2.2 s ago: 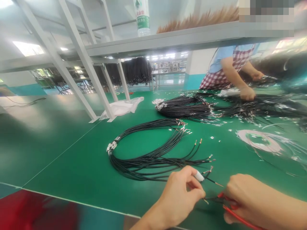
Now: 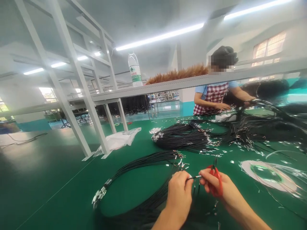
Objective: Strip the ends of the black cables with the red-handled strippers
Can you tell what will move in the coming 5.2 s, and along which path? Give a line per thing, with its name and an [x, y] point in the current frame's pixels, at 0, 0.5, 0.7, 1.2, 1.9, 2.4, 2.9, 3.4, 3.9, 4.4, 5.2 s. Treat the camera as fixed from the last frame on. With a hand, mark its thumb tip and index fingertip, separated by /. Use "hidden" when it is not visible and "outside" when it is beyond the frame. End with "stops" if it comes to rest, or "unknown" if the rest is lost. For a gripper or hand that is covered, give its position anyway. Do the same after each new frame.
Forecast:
red-handled strippers: [216, 177] [219, 182] [216, 186] [217, 187] [218, 187] [209, 188] [205, 200] [206, 201] [206, 201] [211, 186] [194, 204]
black cable: [190, 179] [198, 184] [195, 187] [197, 189] [196, 190] [194, 192] [191, 190] [192, 191] [192, 193] [190, 198] [177, 209]
left hand: [189, 180]/[193, 186] [195, 183]/[200, 192] [193, 182]/[195, 194] [198, 187]/[198, 198] [196, 186]/[199, 190] [189, 179]/[195, 188] [185, 177]/[192, 183] [187, 179]/[192, 191] [187, 182]/[192, 192] [185, 178]/[186, 172] [176, 204]/[173, 186]
right hand: [199, 170]/[201, 179] [202, 175]/[203, 184] [200, 179]/[200, 184] [200, 181]/[202, 188] [200, 181]/[201, 185] [195, 184]/[202, 196] [189, 195]/[200, 214] [190, 201]/[204, 217] [189, 196]/[202, 216] [192, 181]/[195, 188] [174, 202]/[178, 211]

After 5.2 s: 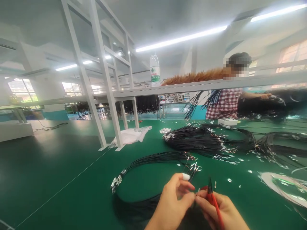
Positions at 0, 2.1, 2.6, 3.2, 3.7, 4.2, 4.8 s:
red-handled strippers: [213, 201] hidden [212, 203] [223, 202] [211, 209] [207, 214] [213, 207]
black cable: [195, 203] [193, 202] [194, 203] [205, 203] [200, 201] stops
left hand: [195, 198]/[191, 181] [196, 193]/[189, 181] [198, 192]/[191, 188] [188, 185]/[187, 185] [197, 198]/[192, 176] [196, 192]/[187, 179] [192, 193]/[189, 183]

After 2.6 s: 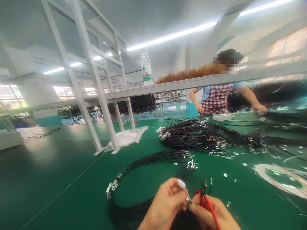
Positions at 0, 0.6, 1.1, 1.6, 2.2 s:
red-handled strippers: [206, 202] [217, 199] [207, 207] [203, 212] [208, 206]
black cable: [189, 203] [200, 202] [195, 201] stops
left hand: [192, 192]/[185, 188] [183, 185]/[182, 184] [192, 197]/[187, 175] [191, 191]/[182, 179] [187, 193]/[184, 182]
right hand: [187, 200]/[193, 213] [199, 189]/[202, 201] [192, 201]/[196, 208] [193, 199]/[195, 206] [190, 198]/[195, 206]

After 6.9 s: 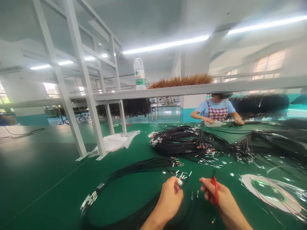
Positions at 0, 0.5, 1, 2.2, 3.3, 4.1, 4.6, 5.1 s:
red-handled strippers: [214, 188] [220, 190] [217, 193] [216, 195] [202, 206] [203, 208] [197, 184] [192, 194]
black cable: [185, 181] [199, 188] [197, 196] [195, 198] [190, 195] [190, 198] [188, 199] [180, 199]
left hand: [179, 192]/[182, 188] [195, 191]/[199, 199] [195, 191]/[198, 205] [192, 188]/[195, 201] [186, 185]/[191, 192] [186, 180]/[185, 191] [186, 183]/[186, 180] [182, 184]/[178, 174]
right hand: [200, 179]/[201, 184] [203, 181]/[204, 190] [199, 184]/[200, 194] [199, 186]/[202, 197] [186, 204]/[200, 222] [190, 202]/[203, 217] [181, 179]/[186, 194] [177, 188]/[180, 197]

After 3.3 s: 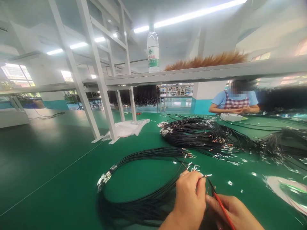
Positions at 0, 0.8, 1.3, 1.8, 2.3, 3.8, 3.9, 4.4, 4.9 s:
red-handled strippers: [219, 202] [219, 204] [217, 180] [209, 189] [215, 193] [215, 194] [215, 193] [221, 190] [208, 196]
black cable: [206, 188] [206, 192] [205, 193] [196, 192] [196, 201] [198, 197] [197, 196] [204, 193] [198, 199]
left hand: [202, 179]/[208, 186] [205, 174]/[203, 185] [204, 177]/[203, 173] [199, 178]/[193, 166] [201, 189]/[198, 175] [200, 179]/[194, 174] [199, 177]/[195, 173] [195, 179]/[196, 177] [196, 184]/[197, 172]
right hand: [200, 197]/[215, 217] [205, 195]/[219, 212] [198, 172]/[202, 187] [192, 180]/[195, 189] [192, 189]/[201, 205] [197, 184]/[203, 201] [199, 183]/[202, 198] [202, 178]/[205, 189] [193, 188]/[197, 195]

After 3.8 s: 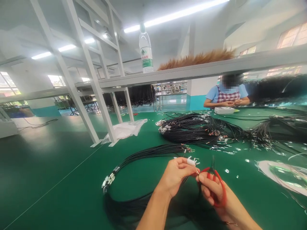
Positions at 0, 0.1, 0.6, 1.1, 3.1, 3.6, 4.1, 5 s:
red-handled strippers: [214, 181] [214, 180] [219, 177] [209, 184] hidden hidden hidden [237, 175]
black cable: [199, 186] [199, 185] [205, 182] [200, 188] outside outside hidden hidden
black cable: hidden hidden hidden hidden hidden hidden [190, 169] [214, 182]
left hand: [200, 169]/[195, 165] [199, 168]/[195, 165] [195, 170]/[196, 168] [196, 175]/[197, 163] outside outside [188, 175]/[190, 172] [213, 176]/[215, 191]
right hand: [198, 174]/[204, 189] [199, 174]/[203, 186] [202, 169]/[205, 179] [194, 178]/[198, 185] unknown

